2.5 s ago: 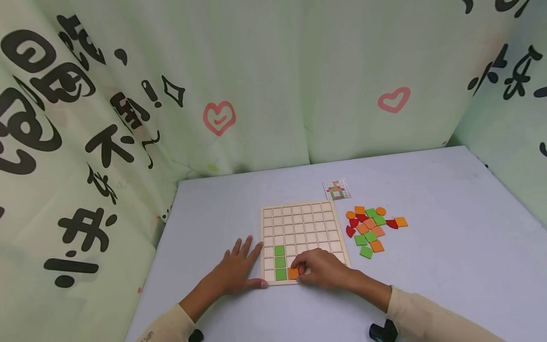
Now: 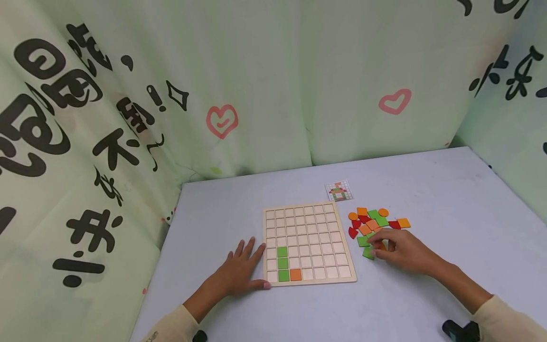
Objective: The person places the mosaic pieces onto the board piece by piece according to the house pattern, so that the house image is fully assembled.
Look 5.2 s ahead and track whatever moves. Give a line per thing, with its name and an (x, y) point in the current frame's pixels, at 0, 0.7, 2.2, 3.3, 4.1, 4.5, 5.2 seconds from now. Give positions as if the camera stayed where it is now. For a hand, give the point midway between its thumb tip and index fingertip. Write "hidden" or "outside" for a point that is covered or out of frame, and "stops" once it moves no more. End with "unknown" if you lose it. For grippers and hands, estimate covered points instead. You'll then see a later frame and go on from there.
orange square tile: (379, 246) (380, 246) (374, 245) (339, 255) (322, 264) (313, 271) (307, 272)
right hand: (374, 248) (381, 246) (374, 244) (344, 254) (327, 264) (320, 269) (314, 271)

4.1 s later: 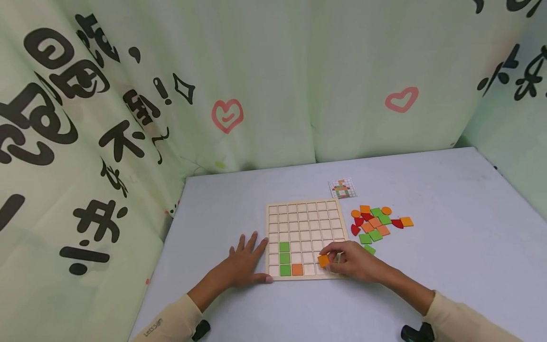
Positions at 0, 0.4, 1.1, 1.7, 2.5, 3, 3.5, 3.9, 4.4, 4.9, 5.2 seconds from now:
orange square tile: (324, 260) (315, 267) (309, 268) stops
right hand: (329, 260) (322, 265) (316, 267) stops

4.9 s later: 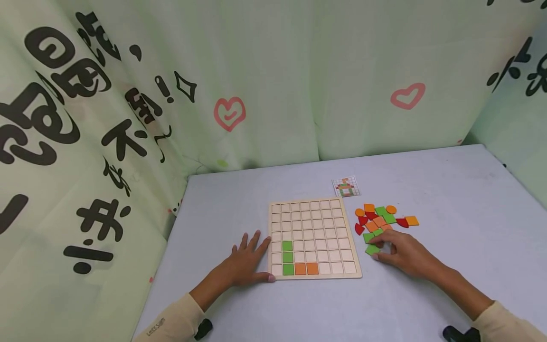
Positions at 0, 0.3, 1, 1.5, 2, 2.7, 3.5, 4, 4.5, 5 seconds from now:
green square tile: (373, 250) (372, 251) (372, 251) (363, 252) (355, 255) (344, 260) (331, 264) (327, 265) stops
right hand: (375, 249) (375, 250) (373, 252) (364, 253) (360, 255) (350, 259) (337, 262) (334, 265) stops

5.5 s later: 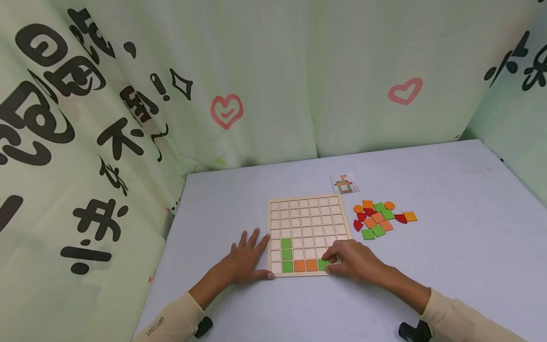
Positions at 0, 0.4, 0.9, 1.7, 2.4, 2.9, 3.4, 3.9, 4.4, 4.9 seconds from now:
right hand: (330, 263) (330, 263) (329, 263) (356, 239) (369, 233) (368, 233) (368, 236) (366, 238) (369, 242) (369, 244)

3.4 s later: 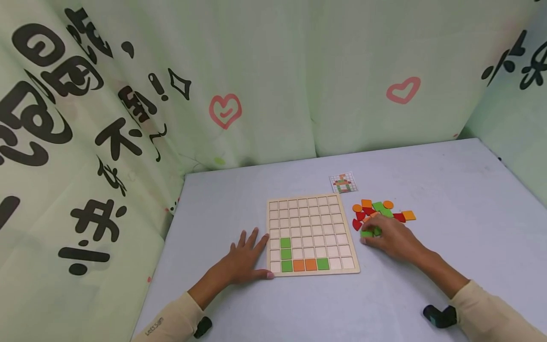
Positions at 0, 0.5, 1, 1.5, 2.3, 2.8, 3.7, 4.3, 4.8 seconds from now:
green square tile: (367, 234) (369, 236) (369, 241) (369, 242) (354, 242) (345, 244) (330, 245) (322, 252) (320, 252)
right hand: (367, 235) (365, 237) (368, 242) (368, 243) (358, 242) (350, 244) (336, 245) (329, 251) (328, 251)

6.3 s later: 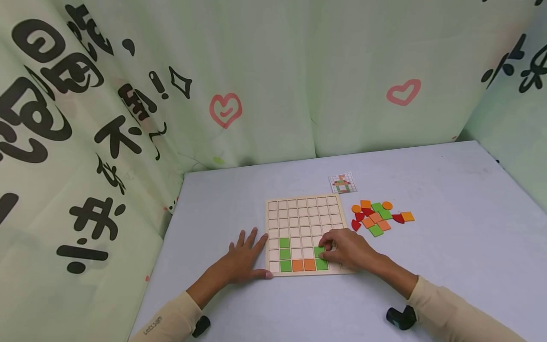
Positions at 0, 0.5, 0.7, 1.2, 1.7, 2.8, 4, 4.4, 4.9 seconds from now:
green square tile: (376, 231) (376, 231) (376, 231) (376, 231) (375, 229) (373, 230) (343, 241) (335, 243) (326, 243)
right hand: (325, 251) (332, 248) (343, 243) (375, 230) (378, 228) (373, 231) (346, 242) (338, 243) (331, 243)

